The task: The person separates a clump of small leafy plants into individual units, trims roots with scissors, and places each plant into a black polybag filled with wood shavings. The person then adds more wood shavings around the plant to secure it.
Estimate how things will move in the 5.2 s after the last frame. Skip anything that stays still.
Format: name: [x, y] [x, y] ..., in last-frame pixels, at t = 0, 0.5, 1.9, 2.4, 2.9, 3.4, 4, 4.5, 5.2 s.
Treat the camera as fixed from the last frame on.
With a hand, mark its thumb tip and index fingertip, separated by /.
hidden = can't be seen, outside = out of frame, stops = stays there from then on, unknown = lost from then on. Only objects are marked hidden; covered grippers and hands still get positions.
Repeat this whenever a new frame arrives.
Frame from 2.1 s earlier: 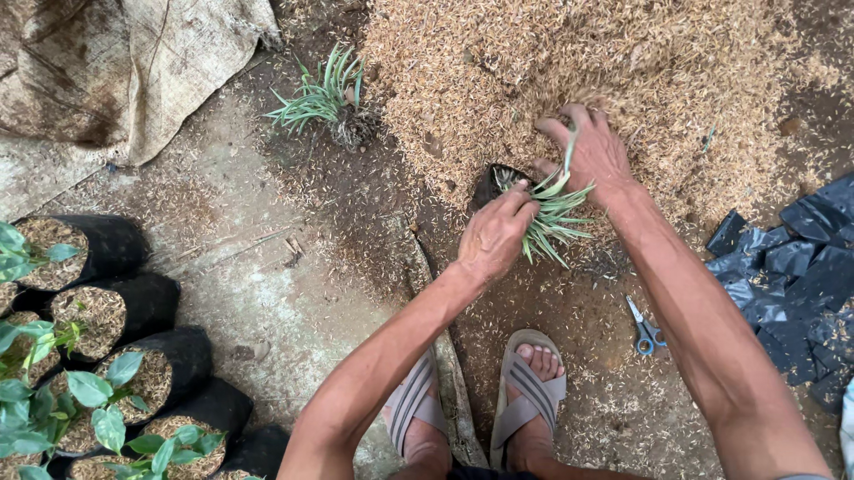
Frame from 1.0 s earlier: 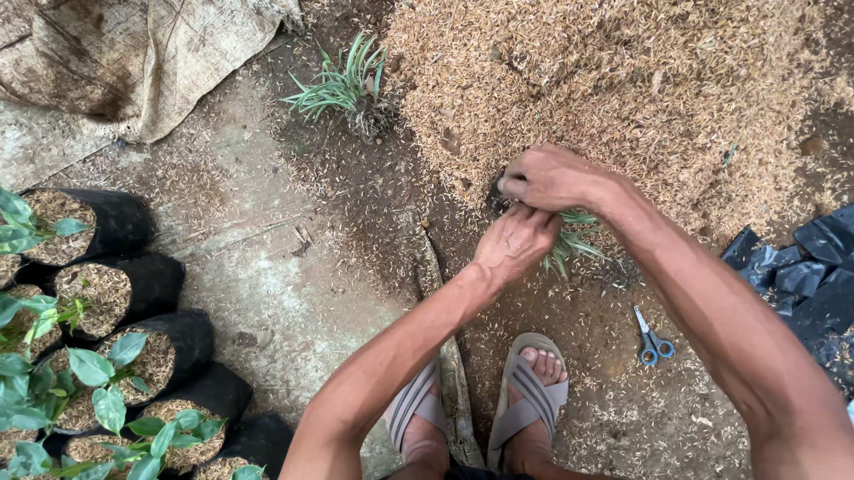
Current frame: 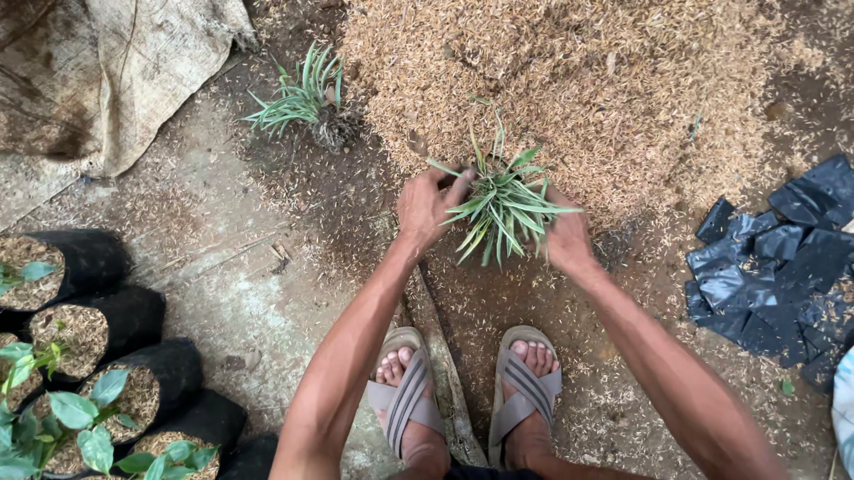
striped leafy plant in black polybag: [498, 195] [495, 176] [487, 142] [484, 143] [483, 136] [489, 137] [484, 152] [489, 155] [490, 168]
left hand: [464, 180]/[459, 171] [452, 185]/[439, 158] [493, 161]/[470, 150] [498, 158]/[465, 148] [484, 151]/[465, 151] [505, 152]/[479, 143] [467, 195]/[447, 175] [478, 178]/[456, 167] [504, 176]/[464, 108]
right hand: [527, 212]/[523, 196] [540, 148]/[523, 154] [501, 163]/[496, 151] [557, 194]/[542, 165] [518, 169]/[512, 155] [502, 192]/[482, 187] [505, 177]/[511, 162] [503, 173]/[511, 175] [496, 187]/[503, 182]

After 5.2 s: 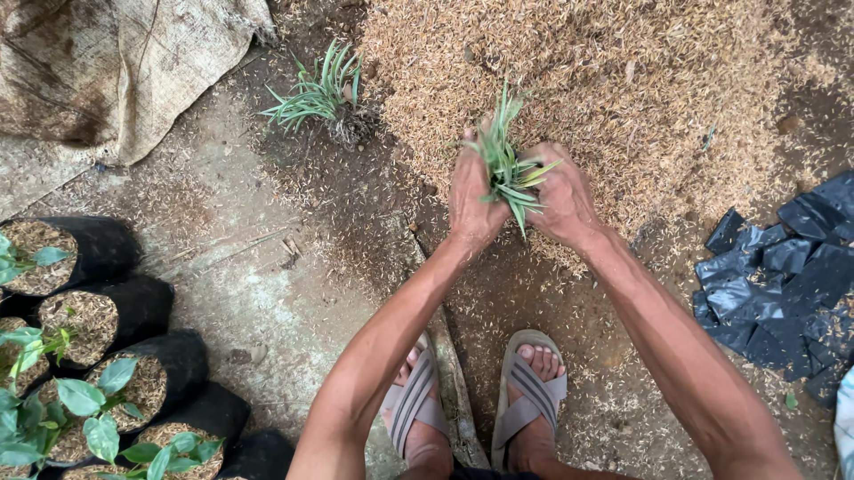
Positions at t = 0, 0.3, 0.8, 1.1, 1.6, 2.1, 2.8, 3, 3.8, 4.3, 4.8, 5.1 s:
striped leafy plant in black polybag: [504, 171] [519, 170] [512, 192] [512, 195] [509, 200] [511, 194] [506, 178] [507, 180] [509, 171] [431, 139] [423, 144] [456, 166]
left hand: [517, 179]/[482, 109] [518, 180]/[515, 130] [524, 204]/[541, 190] [524, 206]/[542, 190] [518, 209]/[539, 189] [510, 193]/[527, 189] [450, 208]/[442, 171] [475, 176]/[465, 168] [472, 173]/[461, 175] [404, 143]/[409, 147] [394, 157]/[396, 155] [429, 174]/[437, 177]
right hand: [508, 190]/[515, 185] [555, 151]/[550, 134] [567, 191]/[556, 181] [539, 171]/[531, 149] [514, 174]/[491, 168] [516, 152]/[511, 162] [549, 197]/[542, 183] [524, 190]/[530, 167] [533, 180]/[525, 183] [441, 214]/[438, 193] [470, 287]/[454, 254] [531, 135]/[531, 111]

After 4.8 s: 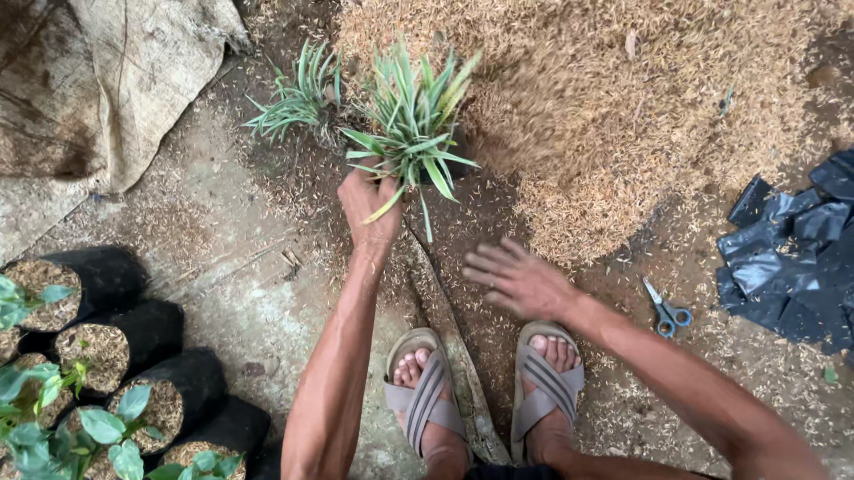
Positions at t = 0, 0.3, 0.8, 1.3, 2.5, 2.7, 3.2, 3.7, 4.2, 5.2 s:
striped leafy plant in black polybag: [414, 139] [451, 158] [510, 185] [508, 162] [513, 166] [517, 168] [506, 164] [501, 165] [508, 167] [497, 159]
left hand: [384, 156]/[387, 153] [423, 170]/[432, 172] [480, 175]/[465, 149] [500, 180]/[497, 183] [518, 178]/[506, 159] [517, 177]/[501, 151] [510, 181]/[494, 156] [516, 172]/[511, 149] [497, 178]/[504, 150] [517, 170]/[501, 141]
right hand: [475, 284]/[457, 250] [527, 118]/[526, 91] [641, 239]/[616, 223] [553, 181]/[557, 153] [539, 166]/[524, 183] [530, 179]/[524, 164] [511, 187]/[524, 168] [509, 187]/[528, 156] [520, 177]/[527, 159] [553, 185]/[552, 164]

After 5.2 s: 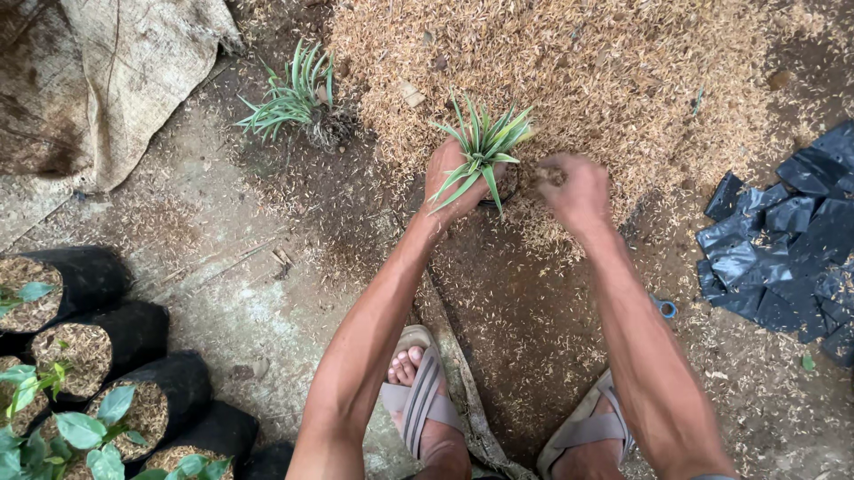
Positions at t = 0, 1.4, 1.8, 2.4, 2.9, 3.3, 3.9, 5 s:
striped leafy plant in black polybag: [486, 157] [486, 158] [485, 154] [495, 167] [499, 174] [498, 170] [495, 173] [483, 189]
left hand: [505, 167]/[489, 139] [509, 165]/[493, 154] [507, 158]/[500, 146] [498, 201]/[453, 151] [477, 188]/[484, 167] [470, 172]/[457, 156] [470, 164]/[460, 151] [465, 160]/[476, 146]
right hand: [540, 183]/[538, 163] [543, 198]/[541, 185] [536, 173]/[536, 155] [534, 200]/[538, 184] [516, 188]/[513, 172] [528, 182]/[537, 163] [521, 181]/[513, 163] [500, 162]/[491, 158]

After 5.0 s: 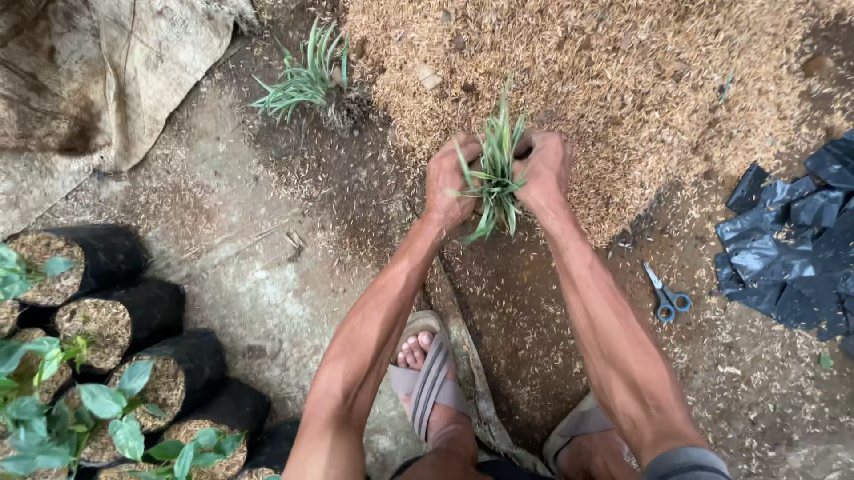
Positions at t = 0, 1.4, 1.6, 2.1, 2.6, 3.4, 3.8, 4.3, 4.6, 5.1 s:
striped leafy plant in black polybag: [498, 176] [498, 160] [496, 161] [499, 156] [500, 145] [500, 188] [502, 184] [505, 187] [503, 159] [504, 163]
left hand: [480, 146]/[492, 131] [466, 160]/[464, 159] [464, 172]/[463, 172] [465, 177]/[458, 168] [524, 178]/[493, 104] [505, 199]/[516, 190] [505, 207]/[522, 196] [506, 198]/[518, 188] [473, 168]/[441, 112] [511, 214]/[478, 126]
right hand: [516, 148]/[507, 144] [519, 164]/[517, 151] [520, 167]/[520, 152] [528, 162]/[525, 158] [532, 138]/[519, 156] [560, 171]/[554, 159] [514, 164]/[508, 159] [494, 131]/[491, 154] [573, 168]/[571, 161] [556, 211]/[556, 186]

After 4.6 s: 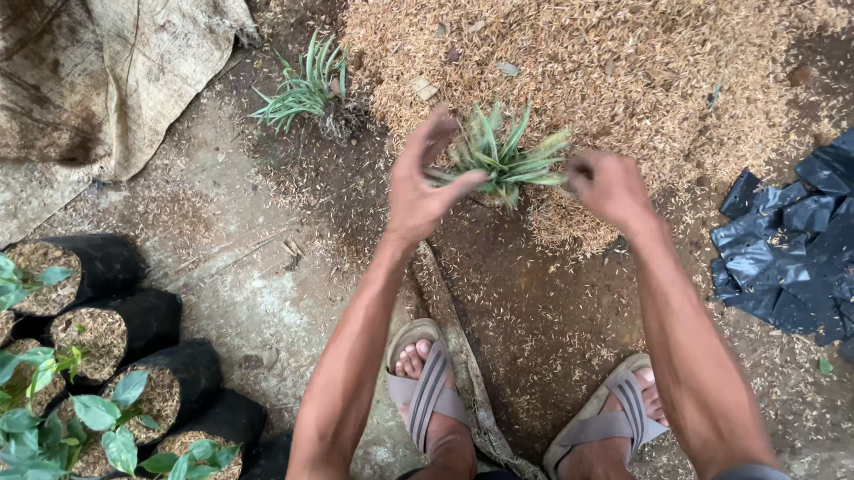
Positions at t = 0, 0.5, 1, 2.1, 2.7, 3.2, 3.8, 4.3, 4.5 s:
striped leafy plant in black polybag: [499, 167] [500, 170] [502, 149] [507, 144] [496, 160] [499, 154] [483, 183] [493, 174] [493, 170]
left hand: [470, 176]/[438, 122] [508, 221]/[475, 135] [511, 167]/[513, 148] [520, 144]/[501, 148] [470, 211]/[435, 174] [469, 184]/[474, 146] [472, 180]/[479, 173] [460, 170]/[448, 157] [462, 164]/[450, 160]
right hand: [568, 176]/[566, 169] [552, 219]/[552, 194] [544, 202]/[543, 190] [469, 216]/[477, 203] [512, 209]/[529, 190] [499, 187]/[511, 151] [494, 193]/[485, 171] [533, 186]/[539, 166] [519, 189]/[531, 170]

